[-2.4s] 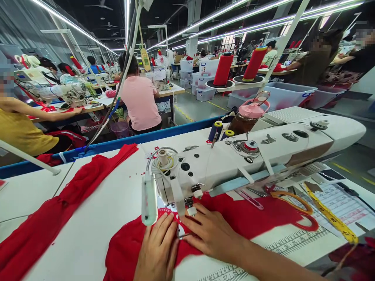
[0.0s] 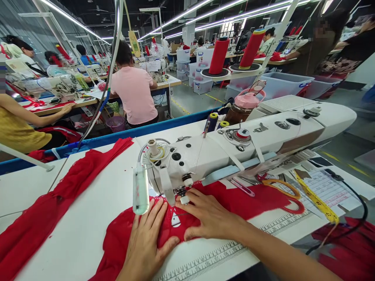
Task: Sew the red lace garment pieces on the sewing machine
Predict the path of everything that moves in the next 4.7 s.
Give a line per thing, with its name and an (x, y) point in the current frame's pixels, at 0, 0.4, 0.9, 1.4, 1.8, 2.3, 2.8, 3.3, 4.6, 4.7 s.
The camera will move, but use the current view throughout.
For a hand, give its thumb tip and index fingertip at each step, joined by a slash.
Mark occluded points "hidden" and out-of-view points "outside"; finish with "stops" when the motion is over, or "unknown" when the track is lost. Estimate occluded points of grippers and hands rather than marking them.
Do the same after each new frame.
red lace bra piece: (175, 212) (175, 212) (168, 215) (164, 222) (165, 227) (167, 230) (167, 230) (169, 229) (172, 225) (172, 225)
left hand: (171, 233)/(167, 204) (171, 232)/(167, 204) (166, 239)/(161, 208) (158, 244)/(158, 217) (159, 251)/(160, 225) (163, 257)/(164, 228) (163, 259)/(163, 231) (166, 249)/(168, 230) (162, 254)/(169, 231) (159, 257)/(169, 243)
right hand: (183, 236)/(175, 206) (183, 236)/(174, 205) (209, 178)/(212, 182) (208, 187)/(200, 185) (220, 246)/(209, 239) (237, 218)/(228, 210) (239, 188)/(228, 180) (181, 253)/(170, 227) (186, 257)/(174, 224) (186, 256)/(174, 223)

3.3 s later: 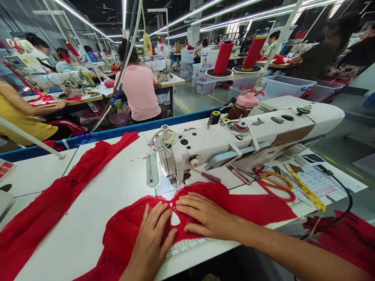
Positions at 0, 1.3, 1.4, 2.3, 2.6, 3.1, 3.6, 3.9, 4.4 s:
left hand: (171, 227)/(173, 211) (167, 231)/(173, 212) (164, 233)/(173, 223) (163, 234)/(171, 222) (163, 234)/(171, 223) (161, 233)/(165, 228) stops

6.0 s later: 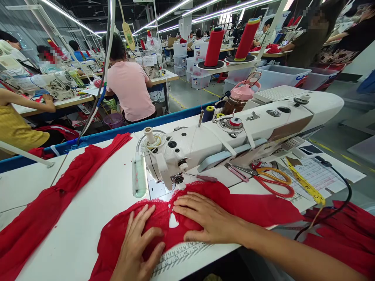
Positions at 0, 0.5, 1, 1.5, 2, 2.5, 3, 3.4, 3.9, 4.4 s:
left hand: (157, 239)/(162, 235) (156, 240)/(162, 234) (155, 240)/(165, 228) (155, 239)/(164, 224) (156, 240)/(163, 227) stops

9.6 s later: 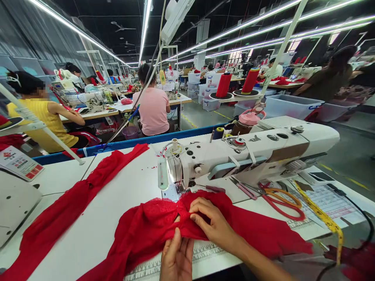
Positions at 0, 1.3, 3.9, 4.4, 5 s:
red lace bra piece: (178, 217) (176, 218) (77, 206) stops
red lace bra piece: hidden hidden (163, 248) (180, 213) (185, 220)
left hand: (177, 228)/(177, 226) (170, 228)/(165, 222) unknown
right hand: (192, 213)/(192, 218) (192, 214)/(192, 220) (182, 267)/(174, 258) (262, 199)/(236, 184) (194, 234)/(184, 224)

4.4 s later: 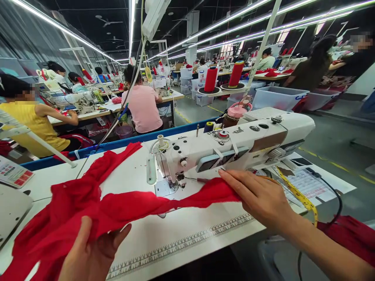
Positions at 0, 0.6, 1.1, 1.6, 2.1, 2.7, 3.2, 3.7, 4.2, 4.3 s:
red lace bra piece: (167, 205) (176, 212) (175, 208) stops
left hand: (100, 217)/(110, 199) (170, 228)/(178, 213) (171, 232)/(168, 208) stops
right hand: (242, 186)/(218, 174) (185, 224)/(175, 215) (187, 229)/(177, 207) stops

